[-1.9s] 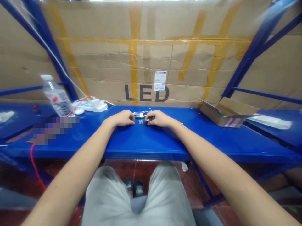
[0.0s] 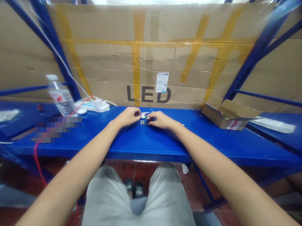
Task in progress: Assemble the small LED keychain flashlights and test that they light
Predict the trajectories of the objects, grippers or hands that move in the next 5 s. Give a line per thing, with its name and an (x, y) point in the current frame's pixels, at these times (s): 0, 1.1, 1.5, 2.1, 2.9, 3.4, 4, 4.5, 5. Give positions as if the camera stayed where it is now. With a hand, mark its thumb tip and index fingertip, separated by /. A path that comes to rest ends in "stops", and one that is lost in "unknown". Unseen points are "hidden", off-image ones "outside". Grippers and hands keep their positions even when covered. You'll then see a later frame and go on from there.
left hand: (139, 117)/(141, 117) (145, 116)/(148, 114) (131, 122)/(133, 123) (129, 123)/(132, 123) (132, 123)/(134, 123) (130, 123)/(134, 124) (147, 117)/(150, 116) stops

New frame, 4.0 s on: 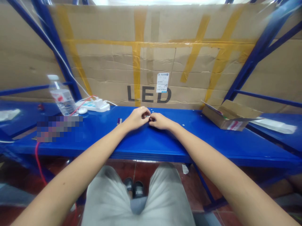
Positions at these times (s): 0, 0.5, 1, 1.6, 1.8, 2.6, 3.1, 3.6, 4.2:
purple flashlight body: (151, 119) (150, 118) (148, 116) (143, 111) (142, 108) (148, 109) (149, 112) (149, 114) (150, 116)
left hand: (147, 117)/(150, 116) (148, 117)/(150, 116) (148, 118)/(150, 115) (147, 109)/(146, 109) (143, 105)/(143, 105) (148, 111)/(149, 110) (149, 111)/(148, 115) (149, 113)/(146, 118) (151, 116)/(152, 118)
right hand: (150, 123)/(150, 123) (150, 122)/(148, 122) (150, 122)/(147, 121) (157, 110)/(154, 110) (164, 113)/(161, 113) (153, 106)/(154, 106) (153, 112)/(152, 111) (154, 115)/(154, 120) (155, 119)/(158, 118)

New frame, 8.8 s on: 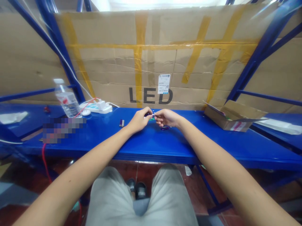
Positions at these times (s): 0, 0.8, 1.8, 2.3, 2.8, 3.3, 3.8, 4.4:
purple flashlight body: (151, 116) (151, 118) (150, 116) (150, 114) (150, 117) (151, 117) (143, 112) (138, 109)
left hand: (152, 116)/(153, 116) (152, 119)/(152, 121) (154, 117)/(155, 117) (152, 115)/(152, 115) (151, 118)/(152, 119) (153, 117)/(154, 118) (147, 111)/(148, 110) (144, 107)/(144, 108)
right hand: (154, 116)/(156, 117) (154, 120)/(158, 122) (154, 119)/(156, 121) (156, 114)/(154, 117) (153, 117)/(156, 119) (154, 118)/(158, 118) (165, 111)/(164, 111) (161, 124)/(161, 123)

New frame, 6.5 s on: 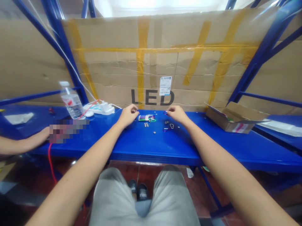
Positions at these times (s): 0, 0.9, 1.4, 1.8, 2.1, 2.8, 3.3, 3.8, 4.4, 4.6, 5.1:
purple flashlight body: (134, 111) (135, 121) (135, 126) (135, 126) (135, 126) hidden hidden (139, 121) (141, 120) (142, 121) (144, 122)
small purple flashlight cap: (167, 113) (159, 117) (158, 114) (159, 113) (163, 114) (161, 116) (153, 119) (154, 121) (150, 119) stops
left hand: (139, 113)/(138, 111) (149, 121)/(149, 122) (151, 116)/(152, 116) (144, 110)/(144, 110) (137, 117)/(139, 117) (142, 118)/(143, 119) (140, 123)/(141, 123) (141, 116)/(141, 115) (146, 123)/(147, 120) (147, 124)/(147, 122) (148, 123)/(147, 122)
right hand: (167, 112)/(166, 114) (159, 120)/(156, 123) (157, 116)/(156, 116) (159, 112)/(159, 110) (164, 113)/(163, 110) (162, 118)/(161, 115) (155, 122)/(153, 123) (155, 123)/(152, 122) (152, 120)/(148, 121) (149, 121)/(146, 122) (149, 120)/(147, 122)

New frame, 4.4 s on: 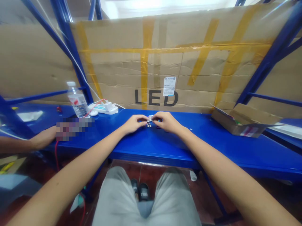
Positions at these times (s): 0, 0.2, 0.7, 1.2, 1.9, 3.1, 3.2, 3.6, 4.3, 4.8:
purple flashlight body: (143, 121) (145, 121) (146, 123) (146, 121) (143, 117) (148, 119) (149, 119) (152, 119) stops
left hand: (149, 123)/(149, 121) (150, 124)/(150, 122) (151, 123)/(150, 122) (149, 122)/(147, 120) (144, 114)/(145, 114) (150, 118)/(149, 123) (150, 119)/(149, 123) (153, 121)/(154, 123) (154, 121)/(152, 124) (152, 120)/(153, 121)
right hand: (154, 121)/(151, 121) (152, 122)/(149, 122) (152, 120)/(149, 123) (150, 123)/(145, 123) (159, 127)/(160, 126) (154, 119)/(151, 120) (154, 119)/(152, 121) (155, 123)/(157, 123) (157, 123)/(158, 123) (155, 121)/(158, 122)

